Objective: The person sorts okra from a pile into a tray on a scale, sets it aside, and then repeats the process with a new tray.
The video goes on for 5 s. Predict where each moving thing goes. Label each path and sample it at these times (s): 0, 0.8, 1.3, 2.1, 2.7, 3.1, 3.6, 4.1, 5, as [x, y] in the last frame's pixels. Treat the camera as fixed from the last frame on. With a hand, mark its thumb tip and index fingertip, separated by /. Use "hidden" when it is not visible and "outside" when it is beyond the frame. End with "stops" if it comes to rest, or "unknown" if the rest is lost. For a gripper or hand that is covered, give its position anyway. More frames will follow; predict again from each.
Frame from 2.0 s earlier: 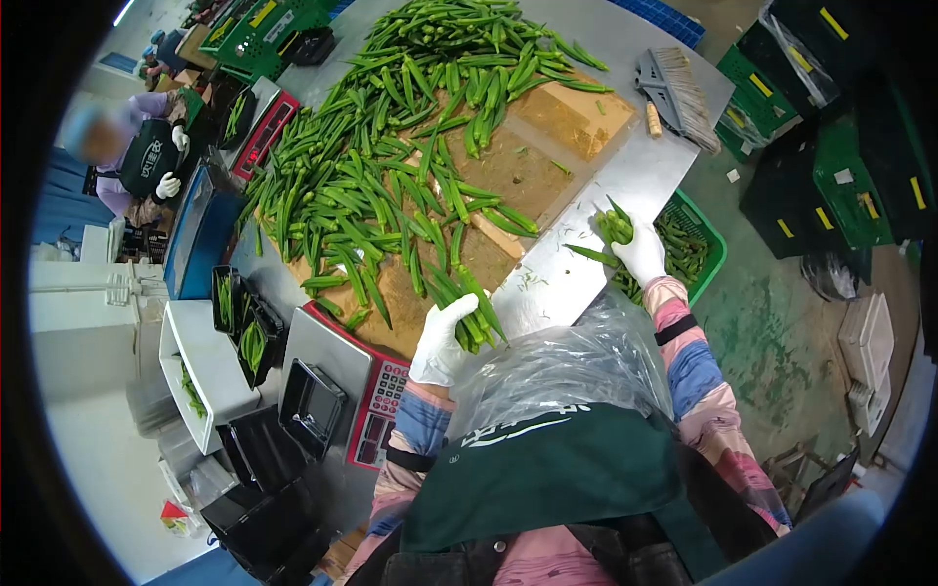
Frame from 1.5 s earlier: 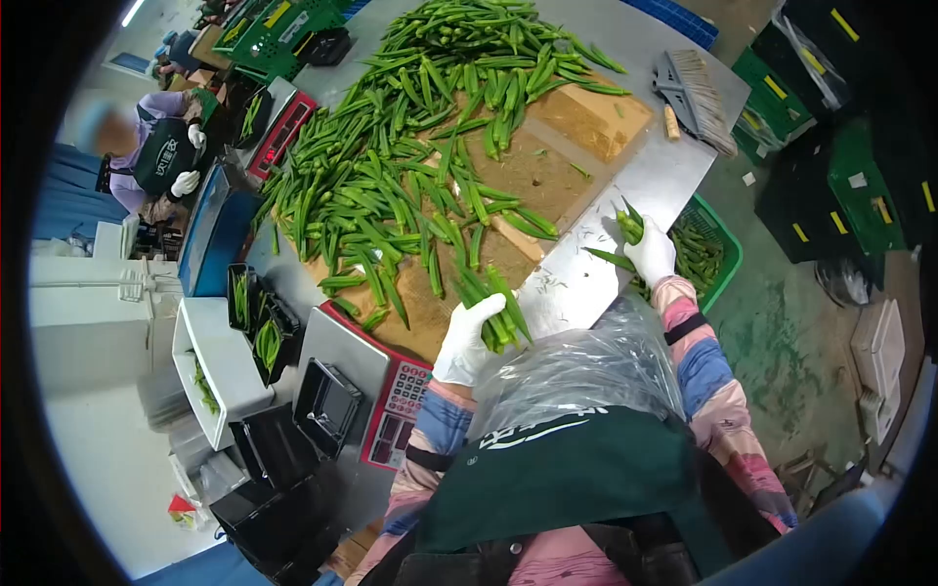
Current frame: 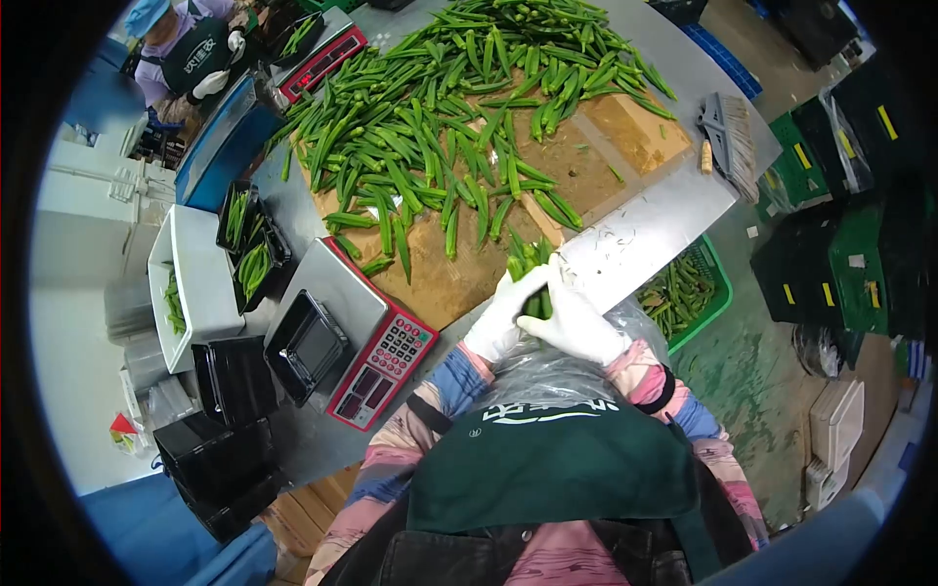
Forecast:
bunch of green okra: [531, 275] [263, 334] [277, 375] [277, 375] [277, 375] [277, 375] [277, 375] [277, 375] [292, 325]
black plastic tray: [306, 346] [306, 346] [306, 346] [306, 346] [306, 346] [306, 346] [306, 346] [306, 346] [306, 315]
single okra pod: hidden hidden hidden [296, 337] [440, 338] hidden hidden hidden hidden
left hand: [540, 269]/[551, 256] [278, 334]/[268, 299] [230, 375]/[220, 362] [291, 348]/[283, 342] [412, 322]/[421, 307] [317, 346]/[312, 332] [301, 354]/[296, 346] [246, 385]/[243, 379] [281, 360]/[283, 350]
right hand: [528, 310]/[553, 251] [585, 271]/[572, 267] [573, 271]/[561, 266] [553, 277]/[546, 275] [496, 320]/[481, 274] [672, 300]/[687, 270] [635, 290]/[641, 274] [643, 297]/[647, 286] [641, 295]/[640, 289]

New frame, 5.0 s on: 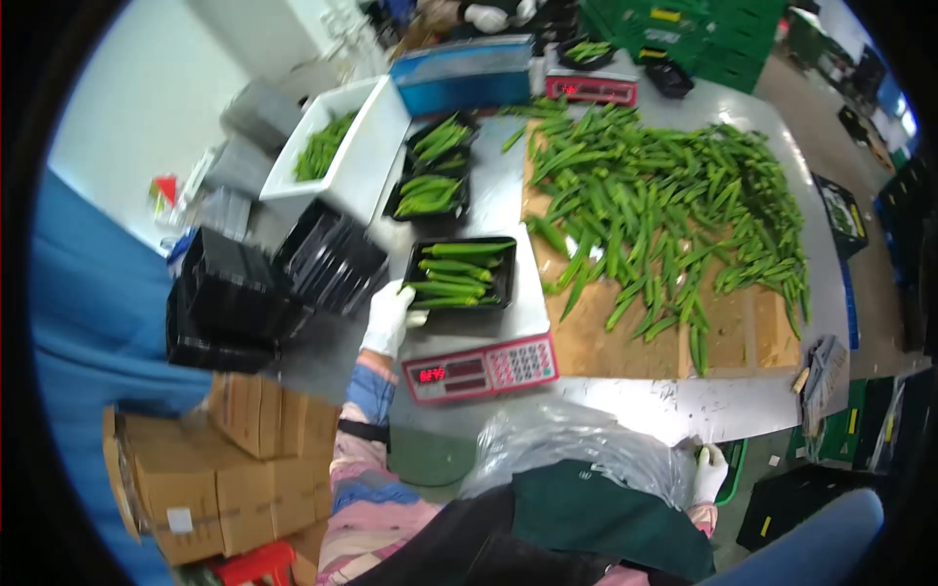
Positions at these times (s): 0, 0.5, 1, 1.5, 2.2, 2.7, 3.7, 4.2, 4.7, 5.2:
bunch of green okra: [457, 274] [426, 173] stops
black plastic tray: [460, 274] [434, 186] stops
black plastic tray: [330, 256] [330, 256] [330, 256] [330, 256] [332, 261] [462, 260] [460, 276] stops
left hand: [410, 289]/[416, 283] [421, 200]/[407, 205] [592, 232]/[569, 231] [450, 244]/[437, 249] [306, 249]/[304, 257] [449, 291]/[446, 288] [635, 412]/[636, 394] [620, 416]/[623, 396] [635, 432]/[634, 411] [638, 418]/[636, 401]
right hand: [705, 451]/[705, 446] [705, 459]/[705, 455] [703, 453]/[704, 450] [765, 398]/[773, 392] [706, 487]/[717, 444] [671, 426]/[687, 410] [682, 394]/[685, 402] [684, 392]/[685, 398] [688, 393]/[687, 400] [695, 389]/[691, 399]

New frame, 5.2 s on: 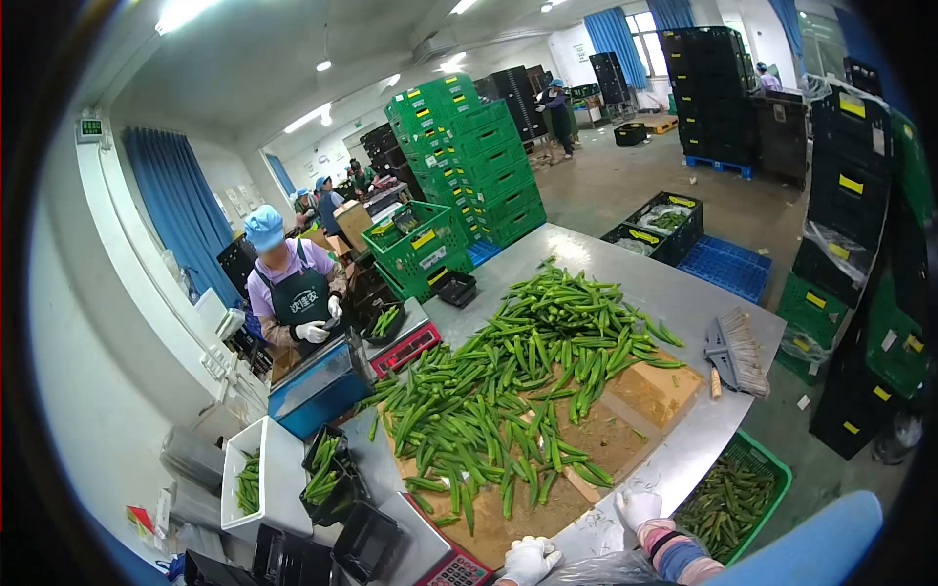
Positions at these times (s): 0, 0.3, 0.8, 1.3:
left hand: [558, 559]/[549, 549] [556, 558]/[547, 550] [578, 535]/[571, 532] [460, 440]/[432, 427]

